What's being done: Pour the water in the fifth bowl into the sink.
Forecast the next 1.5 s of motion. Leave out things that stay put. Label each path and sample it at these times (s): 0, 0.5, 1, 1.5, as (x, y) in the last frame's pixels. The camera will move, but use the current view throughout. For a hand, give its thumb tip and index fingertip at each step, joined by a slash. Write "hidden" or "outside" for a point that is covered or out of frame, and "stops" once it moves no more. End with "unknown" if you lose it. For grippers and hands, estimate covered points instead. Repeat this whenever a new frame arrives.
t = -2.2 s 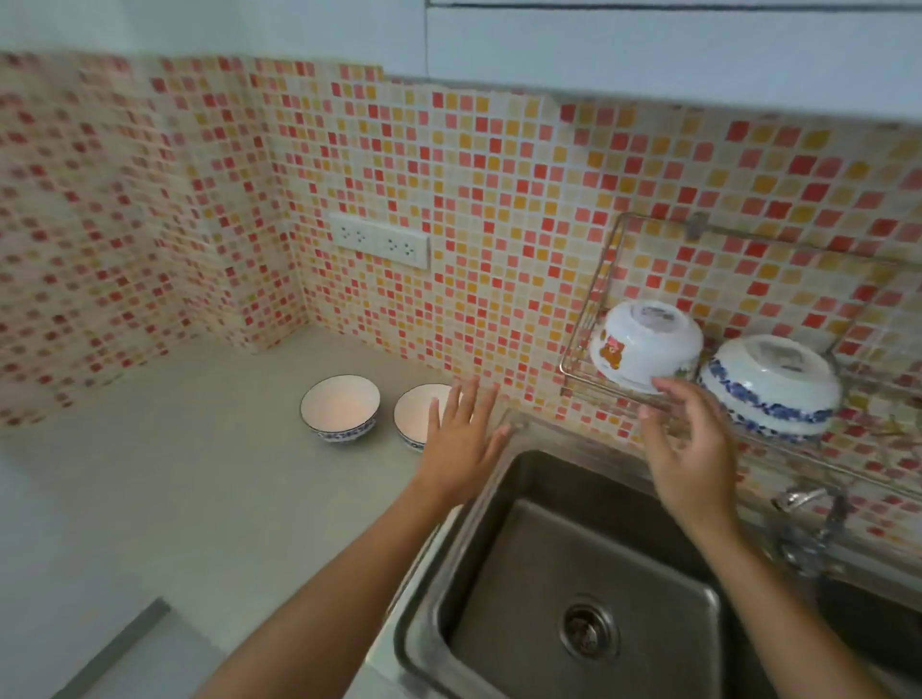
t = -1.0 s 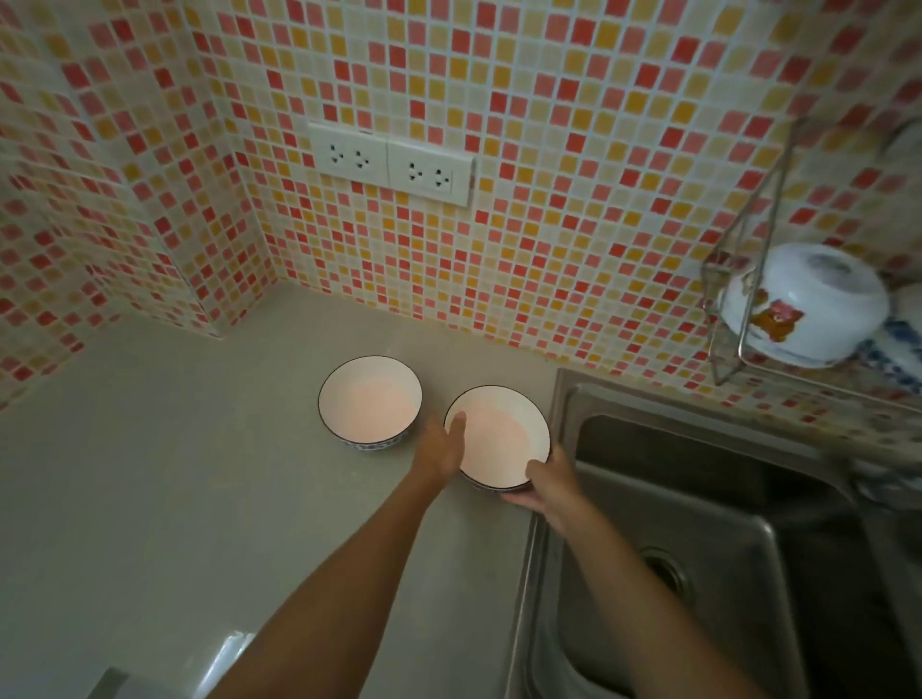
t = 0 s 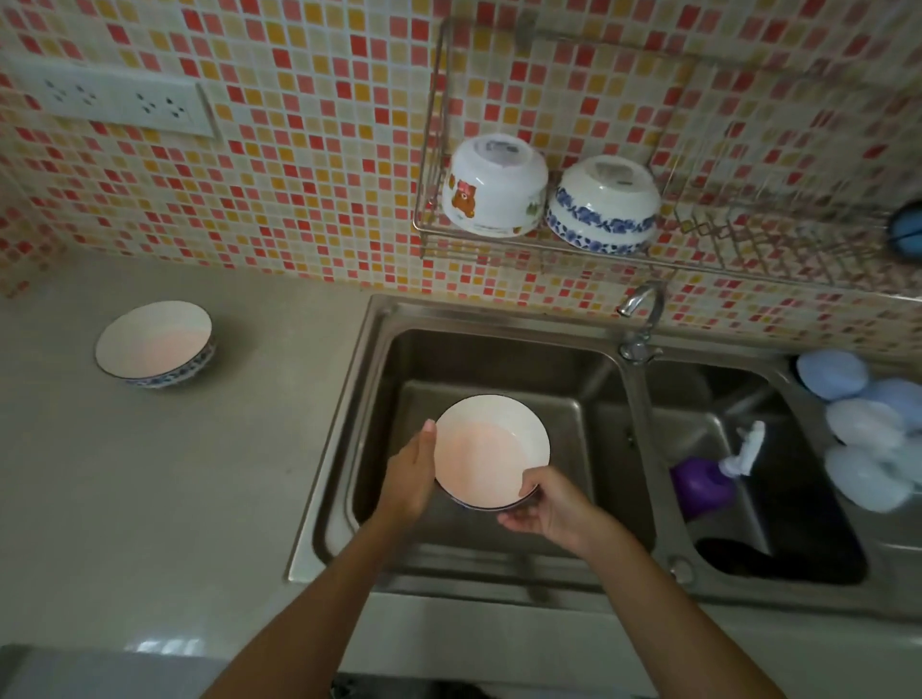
white bowl with blue patterned bands: (490, 453) (547, 464) stops
left hand: (430, 424)/(452, 437) (432, 513)/(410, 489) stops
right hand: (521, 490)/(505, 485) (566, 502)/(564, 477) (561, 503)/(580, 473) (557, 503)/(583, 454)

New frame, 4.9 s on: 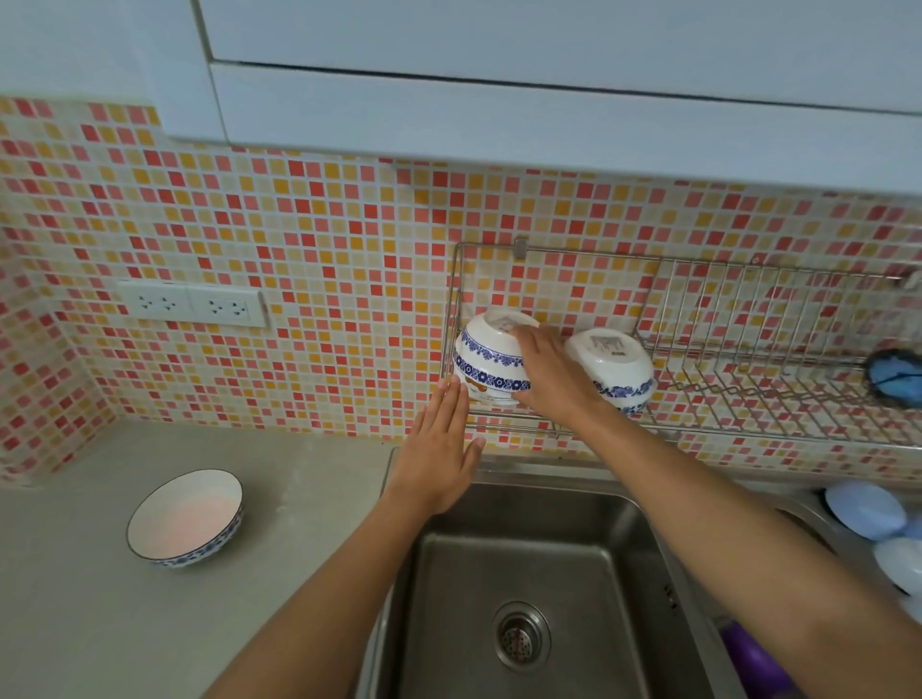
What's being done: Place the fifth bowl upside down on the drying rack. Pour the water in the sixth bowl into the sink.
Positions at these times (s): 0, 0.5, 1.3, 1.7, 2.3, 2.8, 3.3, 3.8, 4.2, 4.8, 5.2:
white bowl with blue floral pattern: (186, 517) (186, 517) (186, 517) (186, 517) (186, 517) (190, 515) (214, 556) (390, 621) (545, 675) (583, 661) (589, 654)
left hand: (485, 431)/(463, 381) (504, 427)/(471, 374) (532, 400)/(507, 351) (501, 450)/(487, 402) (201, 521)/(188, 488) (146, 543)/(109, 519) (156, 552)/(172, 544) (343, 586)/(358, 579) (472, 678)/(471, 670) outside outside
right hand: (516, 396)/(516, 330) (537, 381)/(556, 334) (595, 397)/(628, 358) (560, 436)/(577, 402) (271, 523)/(290, 484) (210, 539)/(237, 533) (240, 593)/(249, 572) (390, 671)/(398, 640) outside/(554, 690) outside/(609, 653) outside/(620, 643)

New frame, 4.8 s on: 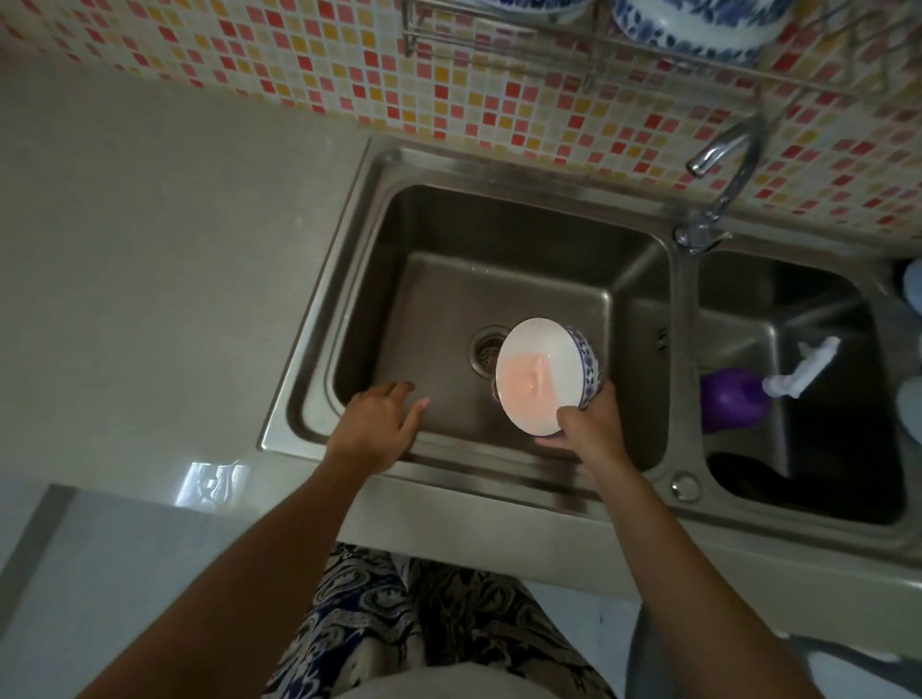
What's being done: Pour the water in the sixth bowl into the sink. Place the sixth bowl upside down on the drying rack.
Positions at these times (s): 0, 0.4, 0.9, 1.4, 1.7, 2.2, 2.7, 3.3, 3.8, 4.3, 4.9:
white bowl with blue floral pattern: (546, 376) (555, 372) (536, 382) (549, 349) (577, 278) outside outside outside outside outside outside
left hand: (425, 399)/(409, 387) (421, 399)/(407, 389) (423, 402)/(409, 385) (432, 387)/(413, 345) (472, 197)/(454, 115) outside (576, 21)/outside (578, 20)/outside (585, 9)/outside (579, 13)/outside outside
right hand: (559, 421)/(576, 374) (548, 418)/(591, 368) (555, 432)/(577, 373) (551, 398)/(579, 358) (560, 339)/(591, 287) (837, 57)/(798, 24) outside outside outside (735, 28)/outside outside

